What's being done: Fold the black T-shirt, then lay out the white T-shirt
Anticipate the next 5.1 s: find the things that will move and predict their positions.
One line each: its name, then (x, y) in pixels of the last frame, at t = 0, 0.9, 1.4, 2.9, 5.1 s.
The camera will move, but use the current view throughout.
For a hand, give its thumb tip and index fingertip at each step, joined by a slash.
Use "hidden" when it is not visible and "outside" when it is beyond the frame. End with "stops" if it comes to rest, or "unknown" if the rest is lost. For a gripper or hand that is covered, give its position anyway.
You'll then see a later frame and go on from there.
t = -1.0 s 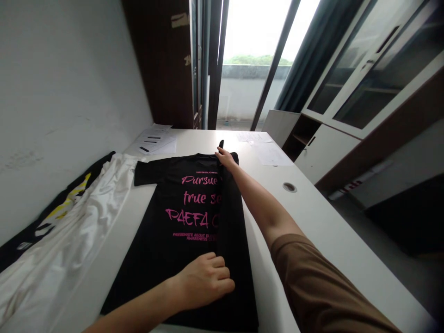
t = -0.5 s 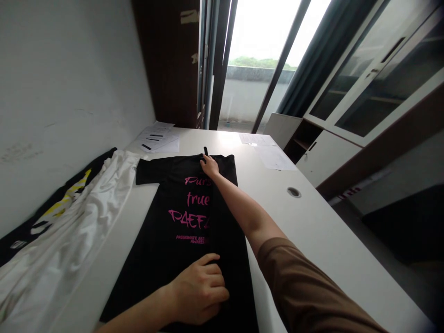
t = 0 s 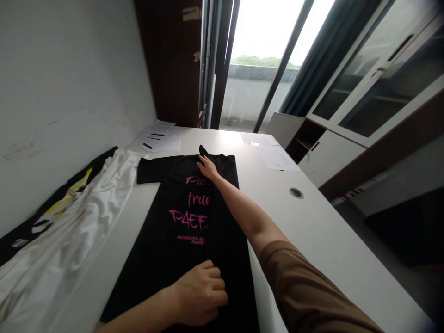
left hand: (217, 311)/(217, 306) (221, 326)/(226, 313) (229, 307)/(240, 274) outside/(253, 326) (151, 165)/(149, 173)
right hand: (198, 163)/(198, 155) (203, 166)/(201, 159) (220, 167)/(221, 162) (223, 257)/(212, 236) (207, 190)/(205, 183)

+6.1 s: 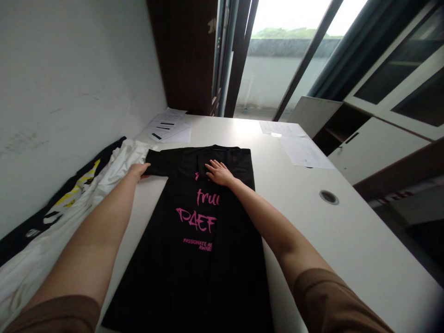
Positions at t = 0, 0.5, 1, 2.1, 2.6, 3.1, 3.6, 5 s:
right hand: (207, 173)/(206, 164) (226, 161)/(228, 154) (236, 158)/(241, 152) (211, 182)/(211, 170) (225, 175)/(225, 167) (229, 172)/(225, 167) (214, 177)/(218, 161) (237, 163)/(243, 155)

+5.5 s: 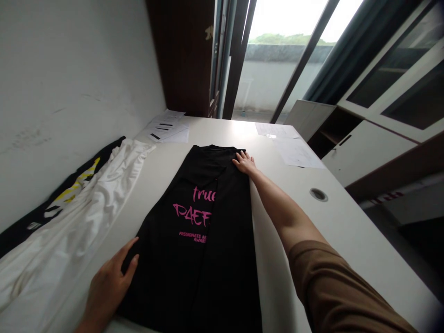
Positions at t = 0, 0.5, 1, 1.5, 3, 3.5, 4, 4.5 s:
black T-shirt with pink lettering: (202, 223) (202, 223) (202, 223) (201, 225) (218, 228) stops
left hand: (135, 254)/(136, 238) (134, 251)/(132, 234) (134, 252)/(131, 234) (135, 257)/(137, 239) (222, 294)/(233, 276) (238, 199)/(239, 189) (247, 191)/(247, 176) (243, 184)/(240, 170)
right hand: (234, 159)/(238, 153) (216, 170)/(222, 167) (205, 166)/(210, 153) (207, 161)/(200, 158) unknown

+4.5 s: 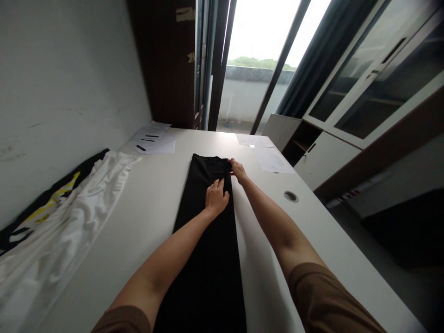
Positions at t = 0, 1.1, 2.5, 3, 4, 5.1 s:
left hand: (226, 191)/(224, 178) (213, 204)/(216, 197) (212, 261)/(217, 236) (211, 259)/(217, 237) (212, 262)/(218, 238) (187, 235)/(191, 216)
right hand: (231, 159)/(227, 162) (212, 175)/(213, 168) (189, 164)/(192, 159) (187, 202)/(182, 190) (183, 172)/(186, 167) (218, 218)/(211, 206)

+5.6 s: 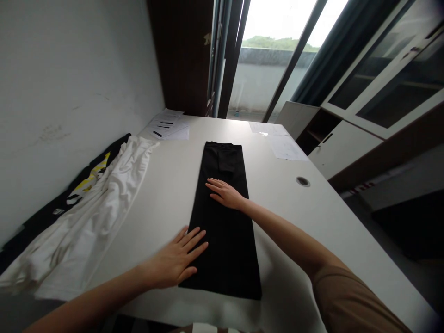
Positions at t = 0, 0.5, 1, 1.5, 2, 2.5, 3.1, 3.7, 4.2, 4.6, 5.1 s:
left hand: (193, 270)/(209, 246) (175, 239)/(187, 240) (195, 207)/(199, 205) (213, 205)/(218, 200) (222, 212)/(227, 198) (222, 214)/(227, 199) (244, 277)/(258, 250) (248, 295)/(269, 276) (249, 288)/(266, 265) (248, 269)/(256, 243) (247, 278)/(259, 260)
right hand: (211, 196)/(205, 185) (195, 222)/(186, 208) (215, 233)/(203, 221) (231, 245)/(221, 221) (235, 189)/(231, 178) (241, 235)/(233, 214) (267, 257)/(254, 251) (239, 183)/(237, 175) (237, 159)/(238, 154) (237, 156)/(238, 150) (238, 164)/(238, 158)

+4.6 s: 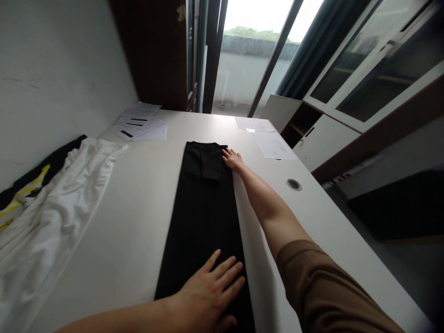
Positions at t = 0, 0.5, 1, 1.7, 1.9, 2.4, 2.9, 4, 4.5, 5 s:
black T-shirt with pink lettering: (205, 219) (205, 219) (205, 219) (205, 219) (205, 219) (205, 219) (205, 219) (203, 234) (204, 319) (208, 260)
left hand: (238, 328)/(247, 282) outside/(252, 310) outside (200, 236)/(206, 221) (197, 253)/(207, 234) outside (139, 310)/(166, 287) (149, 328)/(183, 323) outside (171, 239)/(184, 240)
right hand: (222, 157)/(223, 151) (222, 169)/(223, 161) (221, 208)/(216, 195) (211, 287)/(195, 259) outside/(202, 306) outside/(239, 319) (249, 310)/(223, 294) outside outside (248, 238)/(234, 247)

